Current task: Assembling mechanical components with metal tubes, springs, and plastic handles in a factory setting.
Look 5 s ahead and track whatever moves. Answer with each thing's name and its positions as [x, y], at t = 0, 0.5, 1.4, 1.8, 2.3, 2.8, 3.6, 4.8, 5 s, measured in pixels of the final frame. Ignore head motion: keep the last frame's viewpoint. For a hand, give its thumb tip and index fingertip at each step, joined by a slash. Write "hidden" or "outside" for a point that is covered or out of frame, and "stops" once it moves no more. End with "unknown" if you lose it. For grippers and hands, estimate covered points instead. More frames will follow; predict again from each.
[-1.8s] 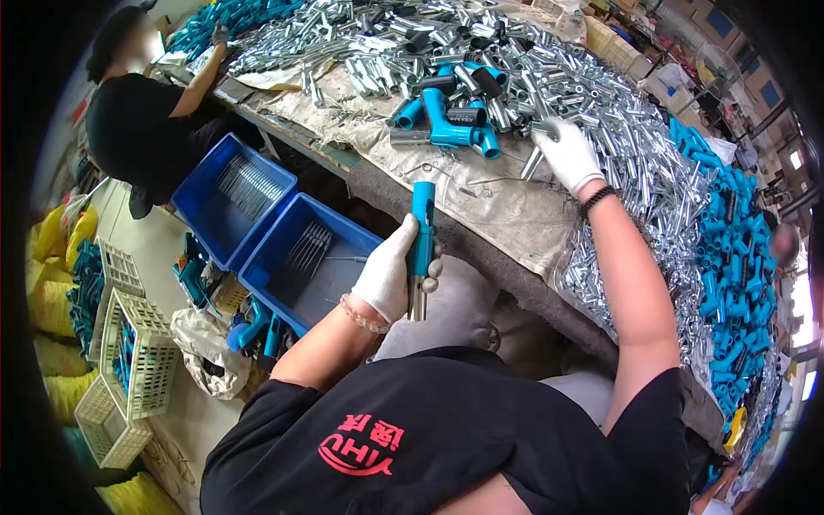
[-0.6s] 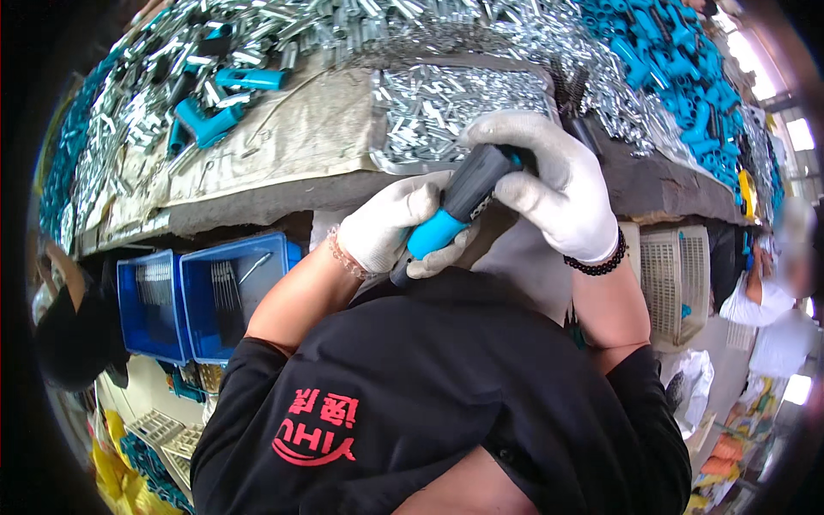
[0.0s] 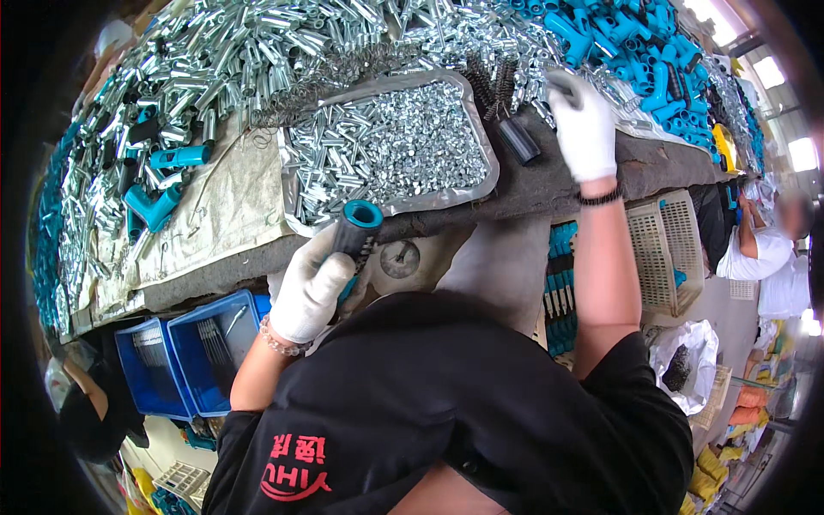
teal tool body with steel barrel: [346, 281] [345, 280] [356, 269] [317, 255] [295, 277] [305, 364] [312, 333] [319, 356] [307, 352]
black grip sleeve: [357, 234] [358, 230] [393, 251] [339, 231] [317, 244] [327, 318] [352, 326] [350, 317] [339, 313]
dark coil spring: hidden [498, 68] [428, 233] [372, 199] [344, 207] [353, 291] hidden hidden hidden
teal pistol-grip handle: hidden hidden hidden [590, 23] [468, 43] [404, 257] [467, 308] [434, 310] [440, 278]
left hand: [345, 258]/[367, 248] [348, 253]/[371, 244] [404, 291]/[388, 231] [356, 268]/[343, 226] [329, 271]/[326, 245] [316, 349]/[345, 317] [355, 372]/[355, 312] [346, 343]/[357, 329] [339, 332]/[349, 331]
right hand: [551, 91]/[549, 76] [492, 64]/[506, 47] [426, 223]/[450, 220] [579, 21]/[601, 27] [443, 68]/[442, 29] [411, 293]/[391, 205] [451, 318]/[419, 280] [444, 318]/[400, 296] [447, 302]/[393, 254]

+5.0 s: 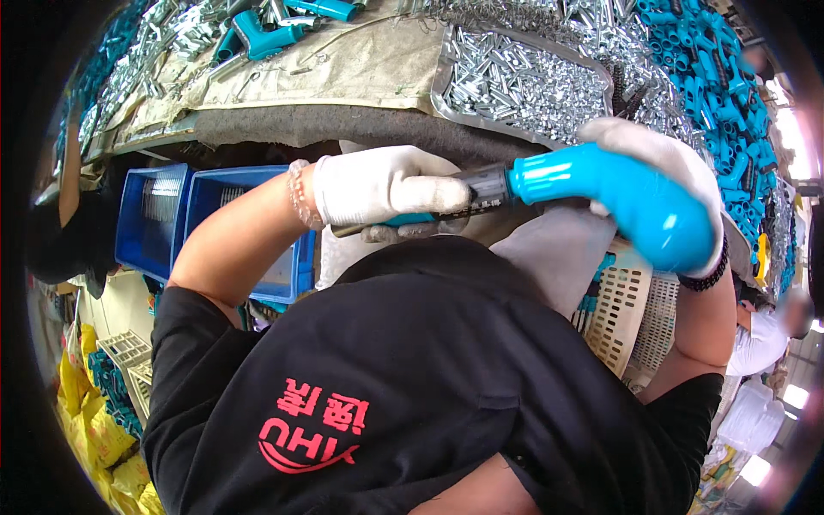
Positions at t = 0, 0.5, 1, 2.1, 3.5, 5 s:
teal tool body with steel barrel: [407, 219] [434, 186] [436, 184] [431, 194] [359, 122] [415, 141]
black grip sleeve: [471, 191] [482, 178] [487, 171] [465, 192] [256, 97] [337, 123]
teal pistol-grip handle: [618, 187] [597, 145] [605, 183] [565, 195] [117, 51] [268, 88]
threaded steel nozzle: hidden hidden hidden hidden [685, 129] [532, 176]
left hand: [484, 200]/[452, 223] [484, 217]/[465, 160] [470, 209]/[459, 145] [450, 211]/[463, 172] [361, 125]/[392, 84] [428, 141]/[450, 123]
right hand: [598, 218]/[603, 144] [594, 184]/[640, 93] [603, 206]/[602, 163] [650, 204]/[616, 140] [682, 132]/[685, 121] [528, 191]/[545, 159]

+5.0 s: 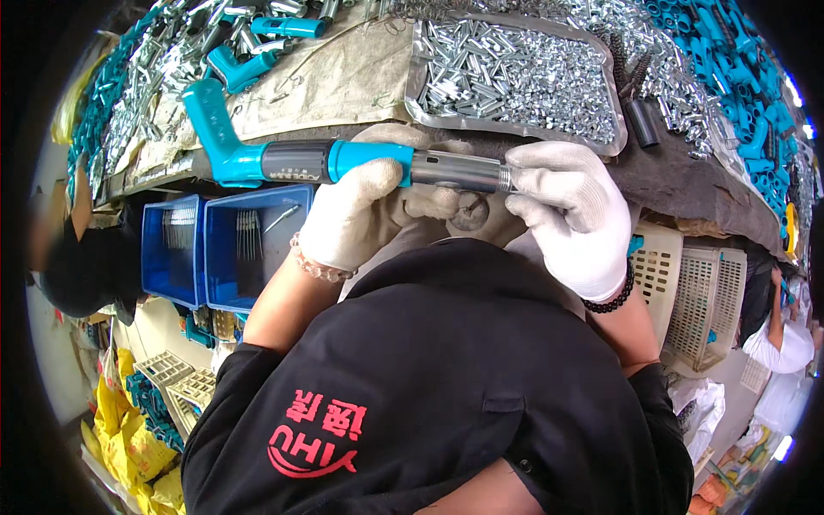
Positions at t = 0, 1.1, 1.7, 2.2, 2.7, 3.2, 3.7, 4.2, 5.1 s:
teal tool body with steel barrel: [380, 162] [385, 164] [389, 166] [393, 168] [403, 168] [404, 168] [410, 170] [490, 212] [480, 191]
black grip sleeve: [296, 161] [299, 165] [306, 162] [311, 167] [321, 159] [320, 159] [328, 159] [467, 200] [491, 187]
teal pistol-grip handle: [221, 144] [220, 151] [236, 144] [236, 154] [245, 138] [244, 138] [253, 134] [393, 150] [520, 187]
threaded steel nozzle: [515, 179] [526, 180] [531, 194] [533, 184] [536, 200] [537, 196] [539, 205] [513, 226] [457, 198]
left hand: [388, 162]/[420, 133] [396, 162]/[419, 138] [394, 171]/[425, 144] [403, 169]/[425, 141] [415, 168]/[439, 141] [418, 165]/[441, 142] [420, 174]/[442, 148] [500, 237]/[506, 218] [481, 212]/[488, 207]
right hand: [514, 196]/[526, 159] [526, 165]/[520, 156] [546, 202]/[533, 152] [518, 189]/[537, 138] [524, 194]/[527, 181] [541, 184]/[525, 186] [527, 204]/[532, 182] [586, 230]/[585, 215] [522, 190]/[533, 180]

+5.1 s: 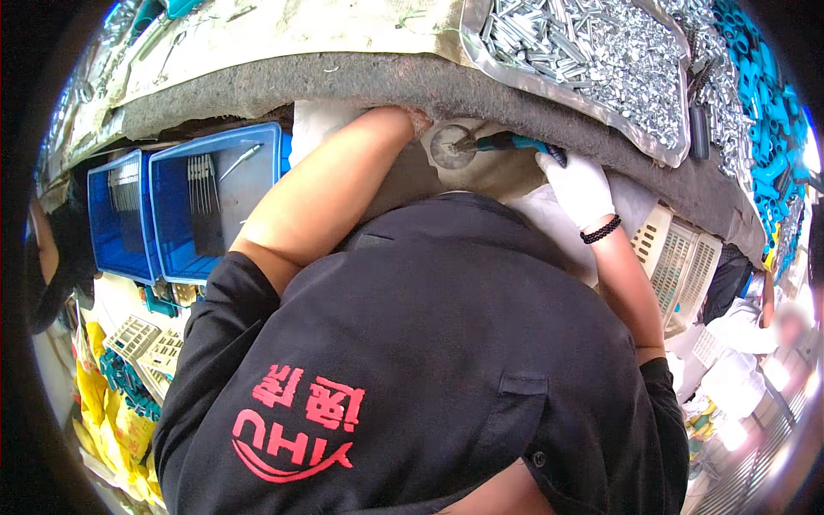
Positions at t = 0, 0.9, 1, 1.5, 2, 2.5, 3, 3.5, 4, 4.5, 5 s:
teal tool body with steel barrel: [489, 142] [526, 172] [527, 173] [550, 195] [641, 281] [536, 242] [542, 241] hidden hidden hidden hidden
black grip sleeve: [503, 139] [545, 189] [547, 191] [570, 223] [653, 302] [534, 262] [541, 261] hidden hidden hidden hidden
teal pistol-grip handle: [538, 145] [583, 220] [584, 222] [604, 264] [662, 325] [534, 290] [537, 282] hidden hidden hidden hidden
threaded steel nozzle: [461, 145] hidden hidden hidden [627, 254] [542, 209] [550, 210] hidden hidden hidden hidden
steel piston rod: hidden hidden hidden hidden hidden hidden hidden hidden hidden [742, 72] [725, 206]
left hand: [490, 168]/[496, 161] [490, 169]/[490, 158] [494, 173]/[493, 161] [534, 204]/[545, 178] [647, 291]/[639, 257] [647, 237]/[614, 190] [610, 194]/[569, 153] [534, 255]/[546, 190] outside unknown
right hand: [541, 151]/[552, 140] [489, 175]/[491, 174] [486, 175]/[488, 174] [615, 302]/[625, 280] [645, 333]/[656, 320] [543, 290]/[546, 280] [539, 287]/[540, 287] [723, 112]/[727, 93] outside [784, 120]/[779, 103] [755, 244]/[742, 207]

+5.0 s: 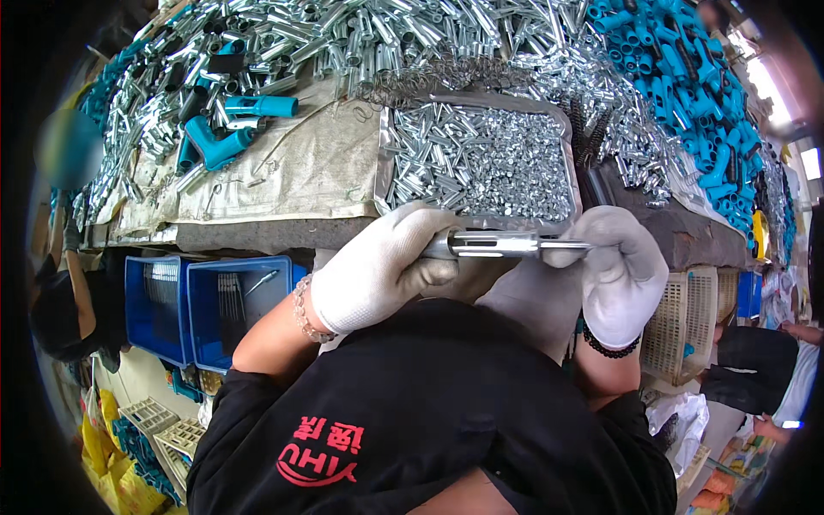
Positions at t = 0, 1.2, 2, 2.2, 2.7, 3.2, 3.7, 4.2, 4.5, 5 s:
slotted steel tube: [476, 243] [385, 266] [285, 282] [241, 298] [267, 276] [251, 276] [251, 276] [253, 278] [264, 300] [273, 277]
left hand: [456, 281]/[454, 221] [364, 267]/[361, 262] [286, 302]/[286, 275] [260, 308]/[261, 302] [286, 282]/[282, 284] [265, 291]/[268, 283] [269, 290]/[265, 286] [261, 290]/[259, 290] [269, 316]/[265, 317] [295, 285]/[295, 285]
right hand: [587, 256]/[577, 235] [532, 45]/[528, 45] [424, 287]/[420, 242] [432, 273]/[425, 233] [505, 254]/[493, 230] [511, 247]/[496, 229] [512, 247]/[498, 226] [508, 255]/[493, 236] [505, 256]/[490, 237] [498, 254]/[483, 236]

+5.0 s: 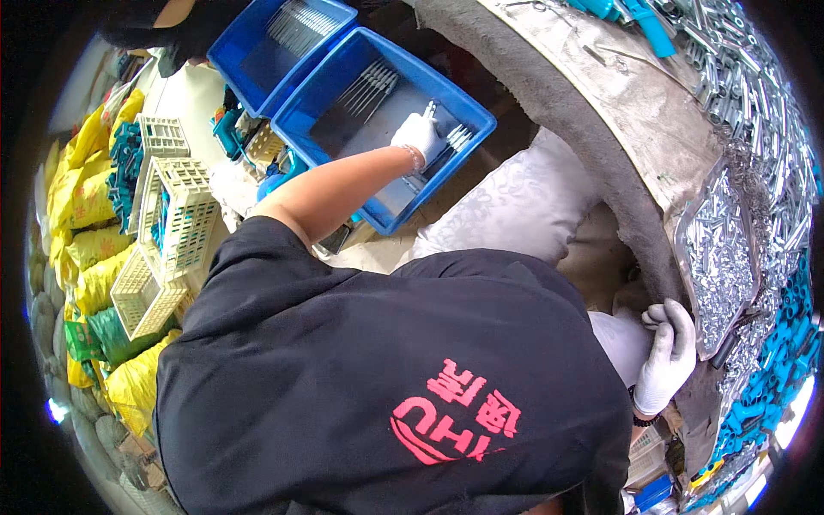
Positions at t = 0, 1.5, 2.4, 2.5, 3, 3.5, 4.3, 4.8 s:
slotted steel tube: [429, 113] [651, 290] [607, 301] [609, 312] [613, 326] [628, 341] [611, 323] [625, 352]
thin wire spring: hidden [672, 290] [627, 309] [624, 323] [628, 341] [639, 358] [616, 329] [634, 368]
steel firing pin with thick end: hidden [667, 380] [654, 377] [652, 376] [654, 380] [659, 379] [666, 434] [669, 412]
left hand: [443, 140]/[441, 139] [611, 334]/[616, 320] [588, 305]/[608, 285] [588, 312]/[605, 294] [593, 326]/[610, 304] [616, 350]/[622, 323] [599, 312]/[619, 308] [612, 343]/[620, 327]
right hand: [665, 327]/[669, 304] [623, 341]/[637, 327] [645, 372]/[647, 373] [644, 373]/[648, 374] [645, 372]/[651, 370] [636, 354]/[643, 356] [629, 364]/[636, 361] [654, 380]/[650, 372]

